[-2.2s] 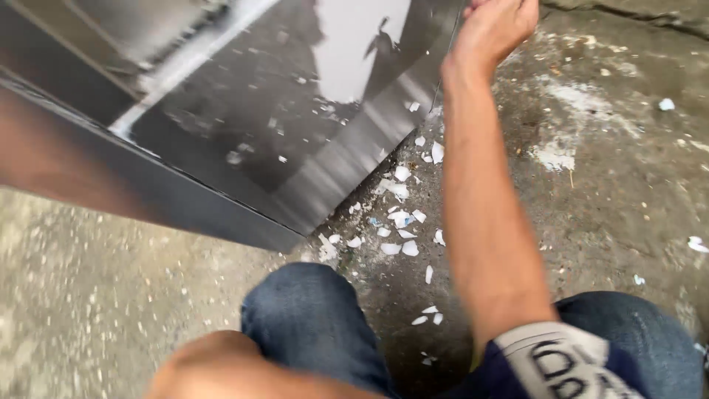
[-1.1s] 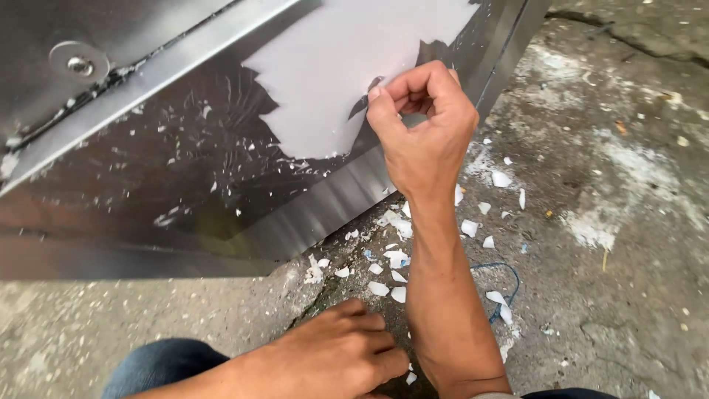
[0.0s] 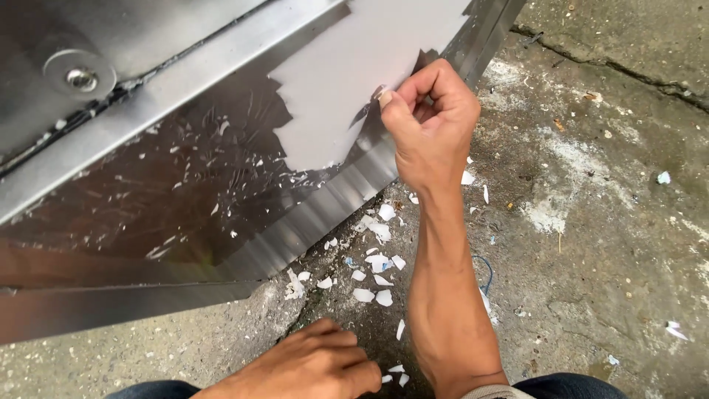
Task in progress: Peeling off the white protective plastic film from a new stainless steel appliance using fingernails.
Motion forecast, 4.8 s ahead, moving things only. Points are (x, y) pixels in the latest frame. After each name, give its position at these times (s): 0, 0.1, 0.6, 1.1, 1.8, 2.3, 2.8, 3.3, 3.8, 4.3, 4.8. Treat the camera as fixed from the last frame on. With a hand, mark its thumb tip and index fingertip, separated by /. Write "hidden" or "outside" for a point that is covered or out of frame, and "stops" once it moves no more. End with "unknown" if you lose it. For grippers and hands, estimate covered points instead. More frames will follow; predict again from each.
left hand: (365, 398)/(354, 389) (370, 393)/(355, 389) (373, 377)/(356, 372) outside/(359, 384) outside/(360, 379) outside outside outside outside outside outside
right hand: (385, 95)/(401, 103) (383, 96)/(397, 103) (383, 93)/(398, 102) (376, 102)/(394, 104) (387, 99)/(402, 109) (370, 114)/(375, 113) (378, 109)/(376, 116) (377, 110)/(378, 111) (373, 111)/(376, 119) (385, 114)/(384, 117) (380, 107)/(378, 118)

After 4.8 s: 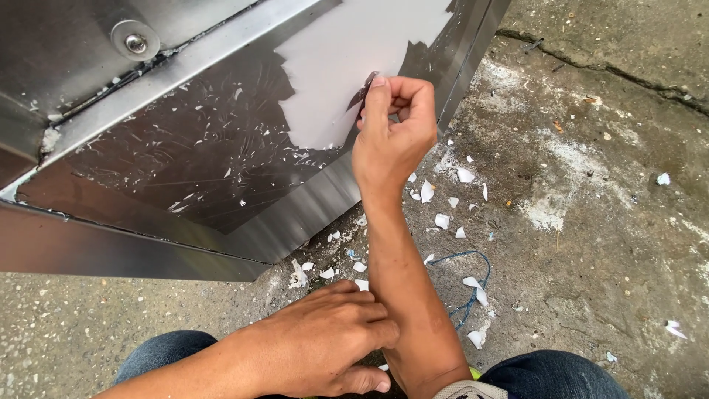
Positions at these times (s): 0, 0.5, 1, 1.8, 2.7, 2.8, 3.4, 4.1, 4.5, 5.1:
curled strip of white plastic film: hidden hidden hidden (400, 90) (447, 65) (458, 78) (441, 165) (329, 125) (333, 144) (384, 249)
left hand: (376, 387)/(374, 359) (373, 390)/(375, 358) (374, 389)/(374, 357) (378, 389)/(376, 352) (420, 182)/(431, 156) (429, 168)/(437, 132) (468, 184)/(466, 154) (400, 171)/(371, 107) (374, 174)/(359, 189) (371, 287)/(421, 250)
right hand: (379, 80)/(378, 91) (392, 84)/(390, 92) (379, 85)/(380, 93) (407, 98)/(408, 95) (444, 81)/(452, 49) (438, 88)/(457, 66) (473, 170)/(425, 88) (484, 140)/(370, 78) (468, 245)/(348, 160) (422, 52)/(442, 21)

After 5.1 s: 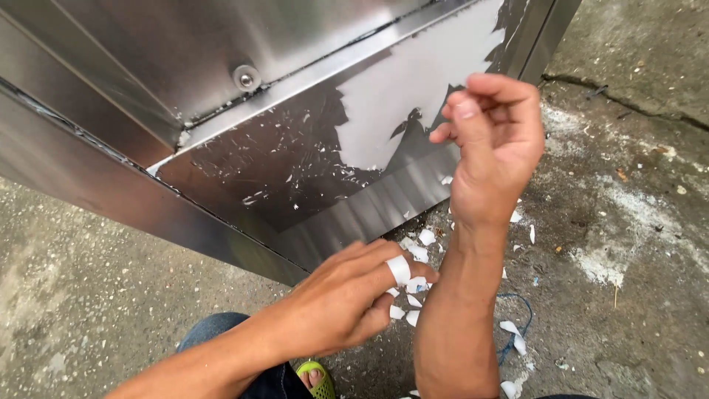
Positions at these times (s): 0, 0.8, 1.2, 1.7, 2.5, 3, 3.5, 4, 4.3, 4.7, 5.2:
curled strip of white plastic film: (399, 269) hidden hidden hidden hidden hidden hidden (406, 342) (400, 353) (393, 365) (403, 348)
left hand: (382, 302)/(431, 276) (385, 384)/(408, 382) (373, 376)/(382, 371) (354, 368)/(369, 358) (372, 368)/(375, 359) (372, 358)/(369, 347) (381, 355)/(374, 346) (366, 357)/(367, 349) (365, 365)/(362, 356) (358, 371)/(369, 366) (371, 356)/(365, 349)
right hand: (455, 102)/(475, 79) (368, 74)/(374, 79) (386, 68)/(394, 73) (386, 65)/(395, 71) (385, 75)/(391, 80) (375, 81)/(386, 80) (381, 78)/(388, 87) (380, 70)/(387, 80) (373, 75)/(381, 85) (377, 67)/(387, 77) (388, 69)/(392, 84)

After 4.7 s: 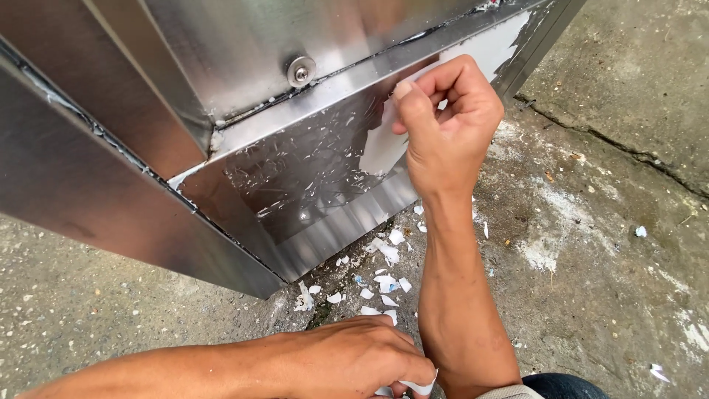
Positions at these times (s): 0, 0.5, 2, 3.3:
curled strip of white plastic film: (420, 386) (427, 366) (418, 373) (337, 181)
left hand: (384, 398)/(396, 392) (395, 380)/(390, 374) (403, 398)/(405, 387) (358, 166)/(358, 173)
right hand: (405, 87)/(417, 98) (412, 90)/(420, 105) (400, 86)/(408, 95) (431, 118)/(426, 117)

